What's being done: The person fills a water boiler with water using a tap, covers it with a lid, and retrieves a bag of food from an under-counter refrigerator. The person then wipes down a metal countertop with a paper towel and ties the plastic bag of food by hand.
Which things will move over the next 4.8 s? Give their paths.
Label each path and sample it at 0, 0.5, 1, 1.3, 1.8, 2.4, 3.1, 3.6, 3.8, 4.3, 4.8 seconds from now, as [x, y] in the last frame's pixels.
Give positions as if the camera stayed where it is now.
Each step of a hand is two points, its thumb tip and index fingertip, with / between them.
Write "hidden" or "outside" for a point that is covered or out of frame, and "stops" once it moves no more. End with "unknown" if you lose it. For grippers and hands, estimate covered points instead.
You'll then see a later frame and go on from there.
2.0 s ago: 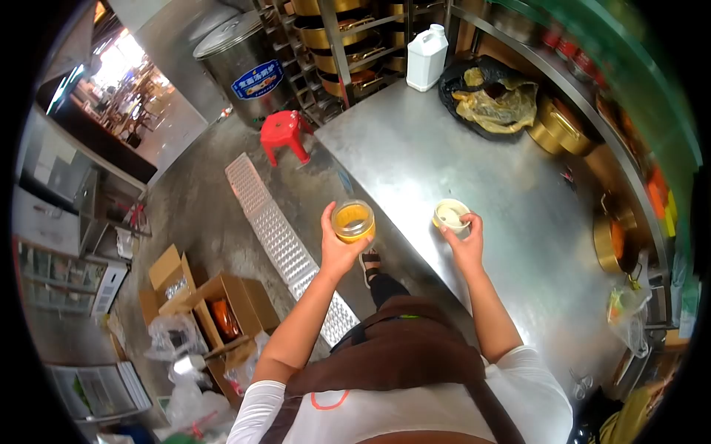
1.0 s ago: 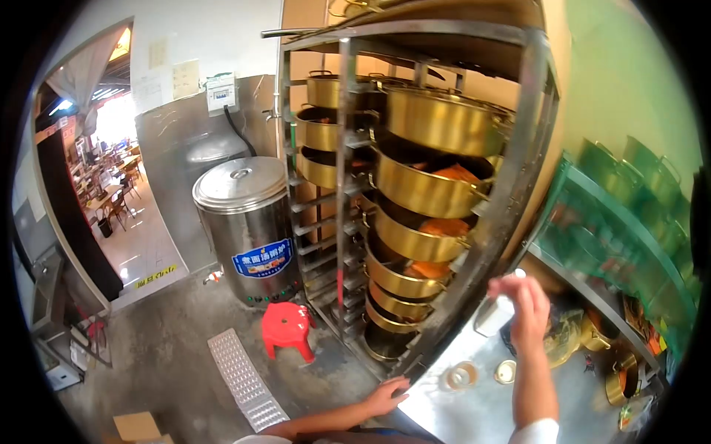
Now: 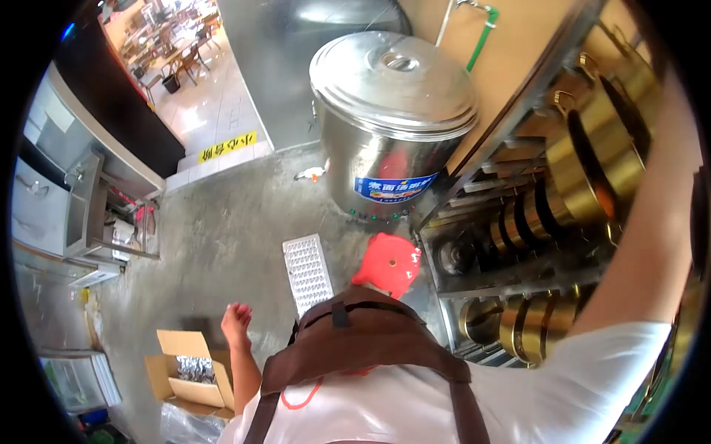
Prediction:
long-handled steel ladle: hidden hidden [372, 27] [449, 45] [470, 102] [483, 128] [433, 111] [441, 97] [450, 84] [437, 89] [419, 199]
round steel boiler lid: [393, 80] [393, 80] [393, 80] [393, 80] [397, 83] [366, 70] [340, 63] [348, 62] [353, 60] [371, 82] [401, 89]
left hand: [228, 305]/[238, 304] [269, 200]/[274, 203] [275, 121]/[281, 121] [330, 83]/[333, 83] [401, 67]/[397, 65] [370, 42]/[364, 42] [337, 40]/[332, 43] [344, 41]/[338, 43] [350, 42]/[345, 44] [374, 57]/[370, 57] [400, 52]/[396, 55]

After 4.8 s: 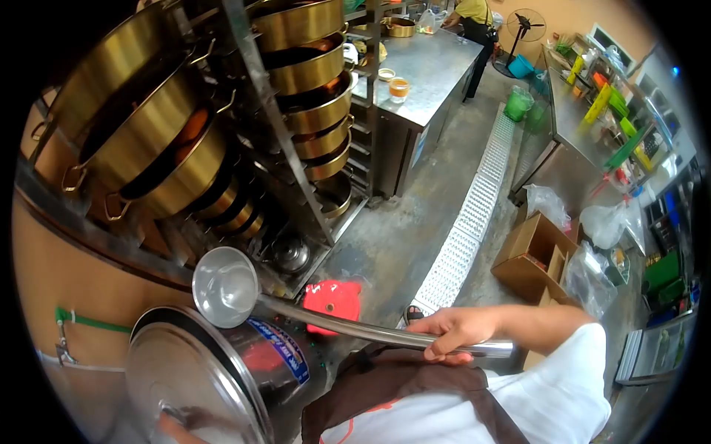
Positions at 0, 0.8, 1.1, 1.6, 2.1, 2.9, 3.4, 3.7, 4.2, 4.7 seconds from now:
long-handled steel ladle: [322, 319] [491, 111] [476, 90] [458, 81] [455, 81] [457, 77] [456, 75] [456, 76] [458, 88] [406, 202]
round steel boiler lid: [191, 391] [189, 408] stops
left hand: [157, 408]/[162, 410] [239, 384]/[228, 384] [301, 368]/[286, 362] [353, 395]/[347, 391] [356, 383]/[350, 379] [348, 387]/[341, 384] [344, 385]/[338, 382] [345, 386]/[339, 383] [341, 369]/[332, 364] [230, 389]/[219, 384]
right hand: [430, 360]/[401, 353] [526, 150]/[525, 152] [499, 114]/[501, 118] [475, 103]/[477, 105] [472, 103]/[474, 106] [474, 102]/[474, 103] [475, 102]/[473, 102] [475, 103]/[473, 102] [490, 113]/[487, 115] [510, 214]/[497, 219]

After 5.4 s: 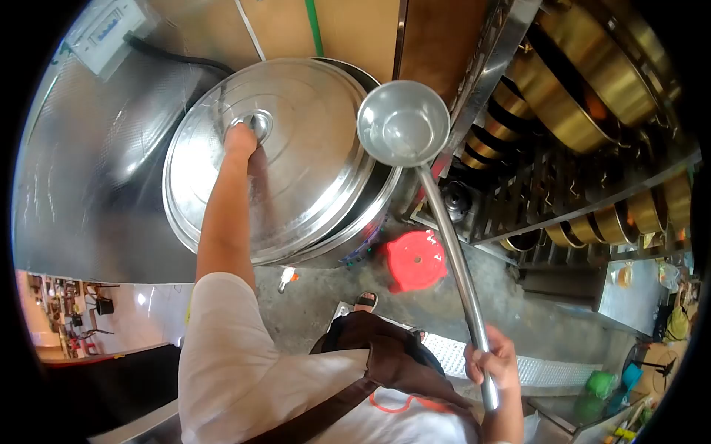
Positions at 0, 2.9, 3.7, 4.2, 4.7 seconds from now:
round steel boiler lid: [267, 159] hidden [282, 156] [287, 154] [326, 155]

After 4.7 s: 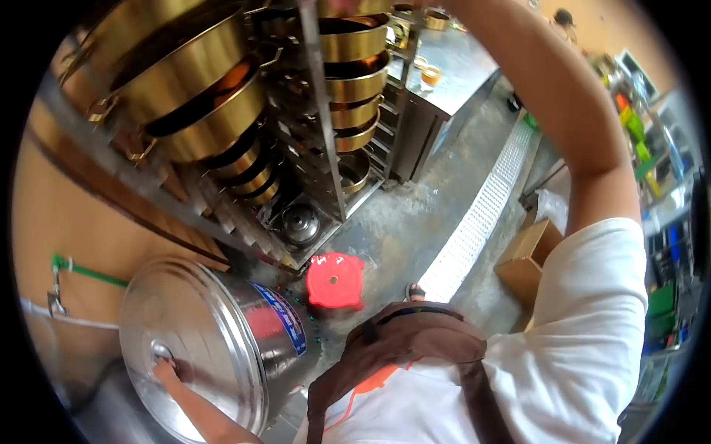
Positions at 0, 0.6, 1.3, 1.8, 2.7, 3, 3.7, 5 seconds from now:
glass jar of amber drink: [430, 77] [430, 77] [430, 77] [430, 78] [472, 50] [487, 38] [516, 33] [520, 26]
cream jar lid with yellow tab: [420, 62] [420, 62] [420, 62] [458, 63] [513, 70] [522, 65] [538, 49] [523, 23]
round steel boiler lid: [191, 337] [200, 291] [200, 291] hidden hidden hidden hidden hidden

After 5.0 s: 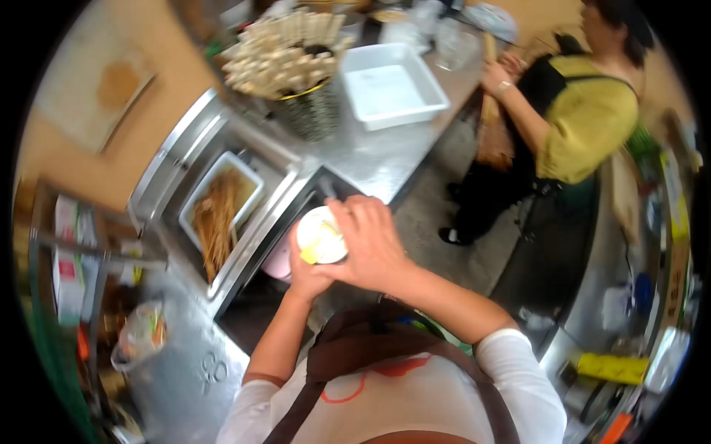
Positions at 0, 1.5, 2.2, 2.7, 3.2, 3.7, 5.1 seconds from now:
glass jar of amber drink: [317, 241] [581, 314] [609, 332] [612, 335] [610, 337] [610, 337] hidden
cream jar lid with yellow tab: [322, 234] [589, 313] [613, 333] [617, 336] [616, 334] [616, 334] hidden
left hand: [349, 256]/[309, 220] [568, 328]/[586, 300] [600, 341]/[614, 322] [602, 344]/[617, 323] [559, 351]/[577, 337] [531, 368]/[554, 356] outside
right hand: [321, 270]/[335, 201] [569, 368]/[579, 369] [537, 393]/[542, 402] [538, 395]/[543, 404] [535, 395]/[539, 405] [535, 398]/[537, 406] outside/[299, 438]

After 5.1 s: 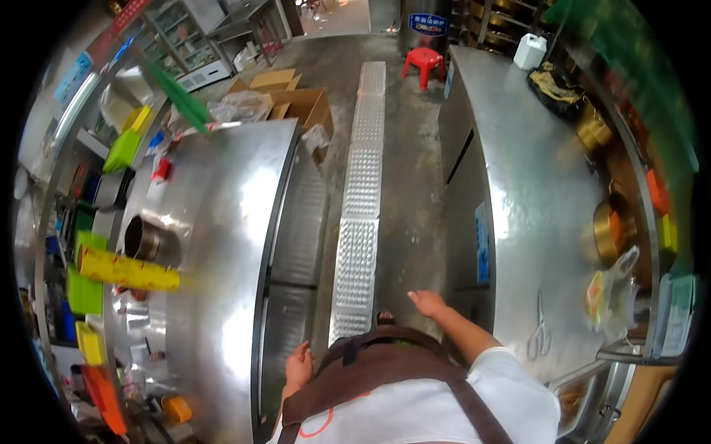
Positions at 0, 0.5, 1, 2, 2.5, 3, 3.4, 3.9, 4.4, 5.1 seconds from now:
left hand: [308, 351]/[308, 345] [313, 188]/[314, 189] [342, 76]/[340, 78] [342, 18]/[340, 21] outside outside outside unknown
right hand: [408, 293]/[414, 298] [397, 176]/[403, 187] [421, 104]/[425, 114] outside outside outside outside outside outside outside

